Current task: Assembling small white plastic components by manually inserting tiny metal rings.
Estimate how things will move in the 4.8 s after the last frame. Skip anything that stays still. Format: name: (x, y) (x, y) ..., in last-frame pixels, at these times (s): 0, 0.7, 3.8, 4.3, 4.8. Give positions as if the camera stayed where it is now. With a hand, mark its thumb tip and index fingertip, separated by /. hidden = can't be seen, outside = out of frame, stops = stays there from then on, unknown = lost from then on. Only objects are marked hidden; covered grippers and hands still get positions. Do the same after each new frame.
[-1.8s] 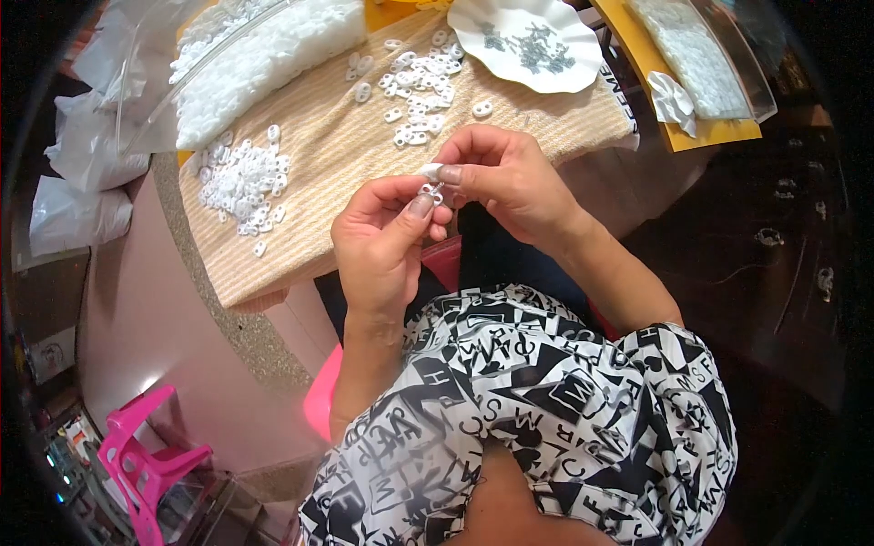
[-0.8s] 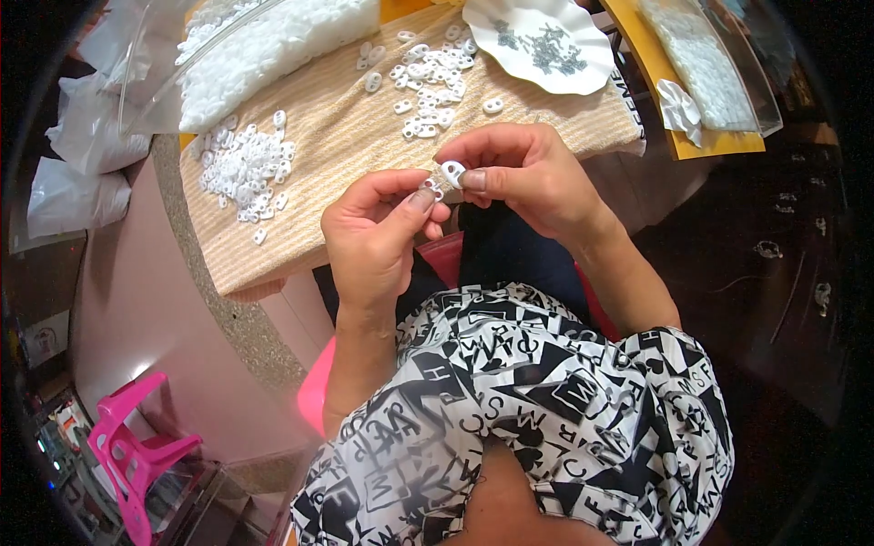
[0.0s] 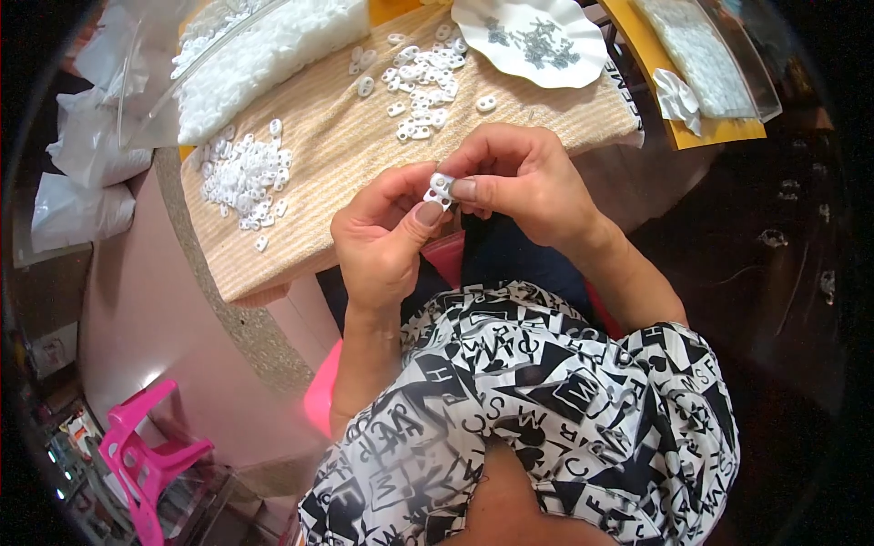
white oval plastic housing: (441, 183) (443, 204) hidden hidden hidden
handful of white plastic housings: hidden hidden outside (342, 110) (349, 87)
left hand: (437, 201)/(430, 171) (449, 217)/(435, 197) unknown
right hand: (457, 186)/(445, 176) (454, 207)/(449, 199) outside (352, 122)/(331, 95) (324, 64)/(335, 62)

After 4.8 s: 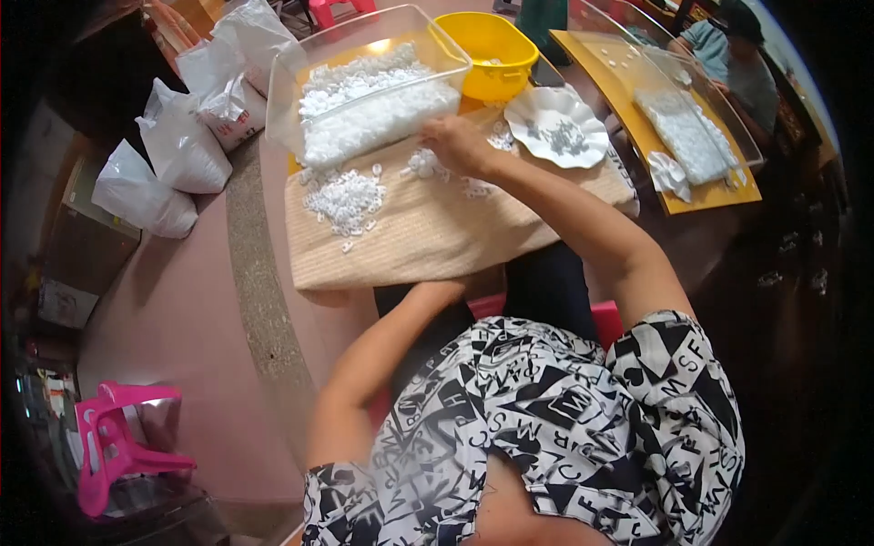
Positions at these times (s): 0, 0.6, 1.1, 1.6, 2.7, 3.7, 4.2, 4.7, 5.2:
right hand: (423, 143)/(430, 144) (427, 134)/(441, 138) (569, 268)/(572, 273) (558, 293)/(556, 291) (576, 293)/(567, 300) (642, 216)/(636, 221) (542, 140)/(533, 133) (549, 137)/(544, 132) (554, 135)/(554, 134)

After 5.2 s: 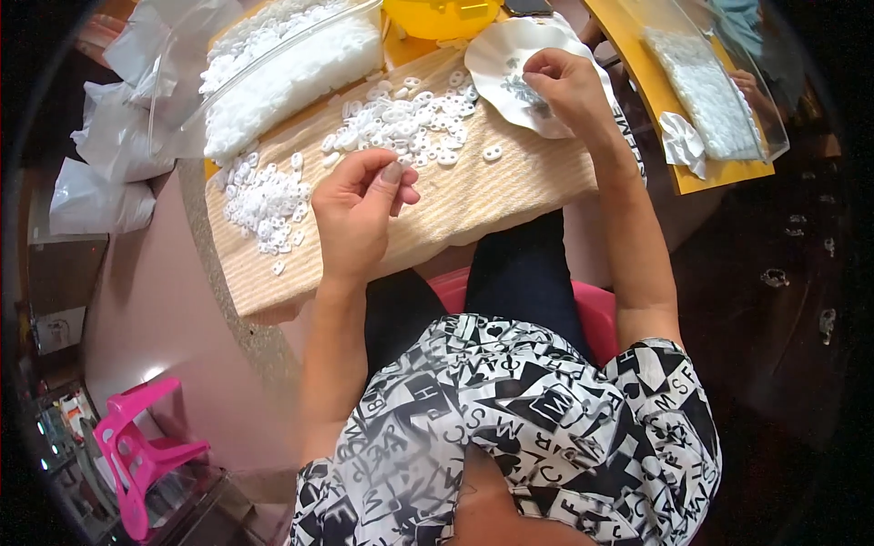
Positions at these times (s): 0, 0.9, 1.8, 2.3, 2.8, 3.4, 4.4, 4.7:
white plastic cord-lock insert: (403, 162) (409, 182) (402, 181) (435, 192) (421, 204) (426, 214) (421, 221) (406, 202)
tiny metal spring: hidden hidden hidden hidden (429, 184) (435, 207) (423, 216) (408, 196)
left hand: (395, 165)/(400, 160) (412, 187)/(409, 171) (395, 187)/(392, 169) (431, 193)/(428, 184) (411, 209)/(416, 189) (420, 222)/(420, 201) (423, 222)/(420, 210) (397, 208)/(393, 195)
right hand: (528, 76)/(528, 73) (543, 80)/(543, 81) (521, 68)/(513, 65) (468, 142)/(465, 152) (446, 176)/(435, 174) (445, 202)/(445, 204) (431, 210)/(436, 212) (437, 178)/(422, 175)

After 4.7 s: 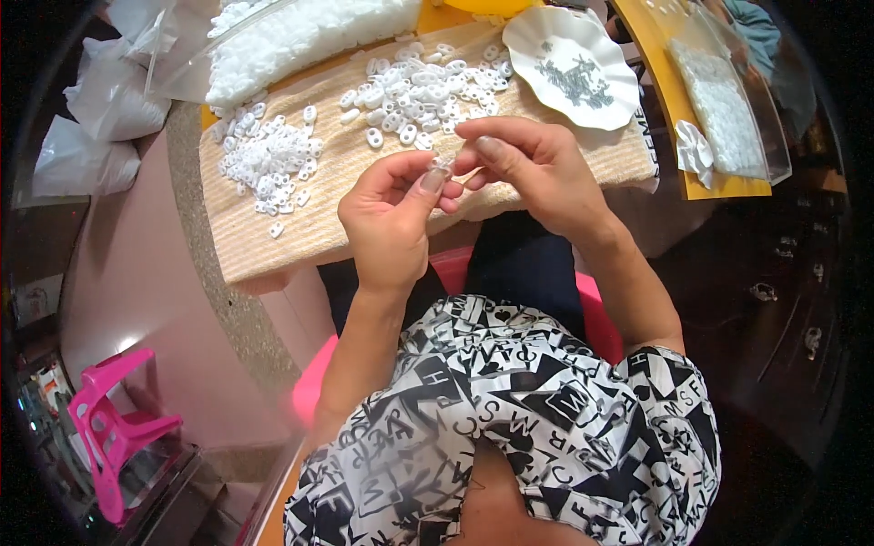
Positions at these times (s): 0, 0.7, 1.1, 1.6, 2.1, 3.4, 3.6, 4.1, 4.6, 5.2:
white plastic cord-lock insert: (442, 165) (326, 147) (421, 166) (467, 186) (465, 186) (462, 191) (464, 191) (469, 195) (476, 219) (479, 227)
white oval plastic housing: hidden hidden (443, 160) (482, 182) (474, 172) (483, 178) (480, 177) (482, 181) (483, 212) (484, 220)
tiny metal spring: (445, 160) (328, 139) (426, 161) hidden hidden hidden hidden hidden hidden hidden
left hand: (433, 170)/(429, 156) (325, 155)/(320, 137) (412, 175)/(417, 154) (459, 193)/(465, 173) (458, 193)/(461, 173) (460, 197)/(460, 176) (459, 199)/(458, 177) (466, 201)/(459, 172) (481, 236)/(478, 189) (488, 244)/(475, 213)
right hand: (482, 145)/(462, 139) (388, 145)/(381, 139) (461, 153)/(450, 149) (488, 171)/(469, 160) (475, 178)/(463, 173) (494, 189)/(483, 172) (493, 186)/(479, 168) (493, 186)/(485, 175) (496, 215)/(496, 206) (490, 223)/(491, 221)

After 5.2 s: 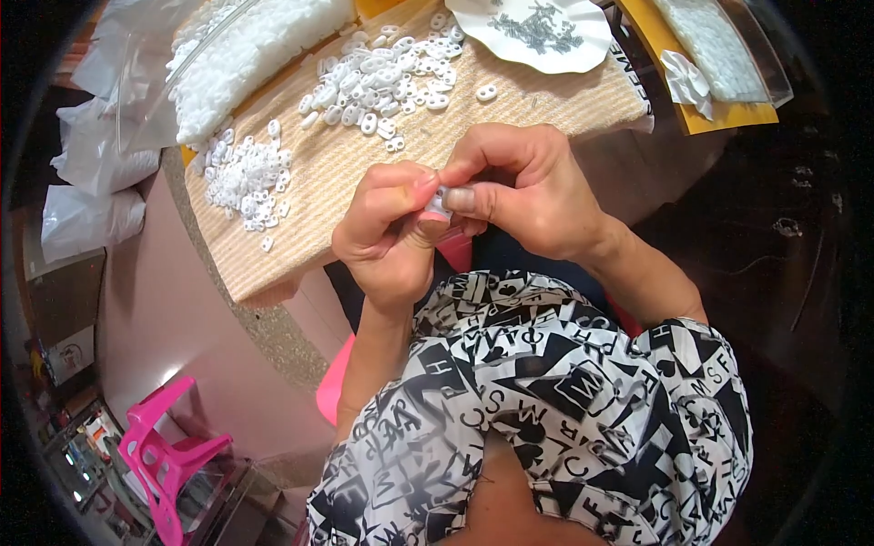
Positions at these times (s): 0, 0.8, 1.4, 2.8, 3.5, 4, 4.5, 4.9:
white plastic cord-lock insert: (437, 206) (422, 120) hidden hidden hidden hidden hidden hidden
white oval plastic housing: (441, 198) (424, 111) hidden hidden hidden hidden hidden hidden
white plastic cord-lock insert: hidden hidden hidden hidden (346, 139) (392, 155) (386, 158) (401, 166)
left hand: (449, 222)/(430, 192) (376, 175)/(390, 137) (399, 164)/(396, 150) (384, 133)/(378, 128) (343, 146)/(334, 128) (385, 167)/(380, 149) (380, 166)/(378, 150) (387, 174)/(387, 153)
right hand: (449, 200)/(449, 197) (433, 116)/(425, 106) outside (546, 25)/(538, 14) (500, 16)/(503, 12) (514, 10)/(510, 9) outside/(517, 5) (519, 9)/(513, 6)

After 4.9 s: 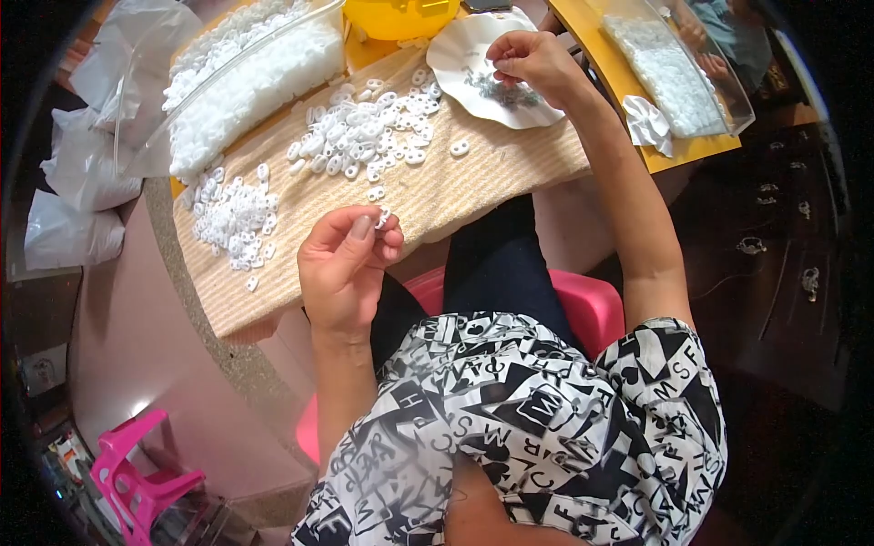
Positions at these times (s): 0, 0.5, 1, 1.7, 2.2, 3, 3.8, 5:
tiny metal spring: hidden (412, 167) (391, 207) (397, 217) (392, 213) (390, 215) (398, 230) (375, 211)
left hand: (369, 223)/(369, 204) (368, 220)/(370, 203) (374, 224)/(373, 207) (389, 226)/(385, 215) (388, 223)/(384, 212) (385, 224)/(381, 211) (392, 232)/(391, 224) (364, 219)/(361, 208)
right hand: (493, 64)/(488, 61) (420, 160)/(418, 167) (399, 203)/(394, 210) (407, 216)/(409, 215) (401, 208)/(398, 211) (402, 216)/(402, 208) (401, 225)/(404, 230) (416, 170)/(403, 161)

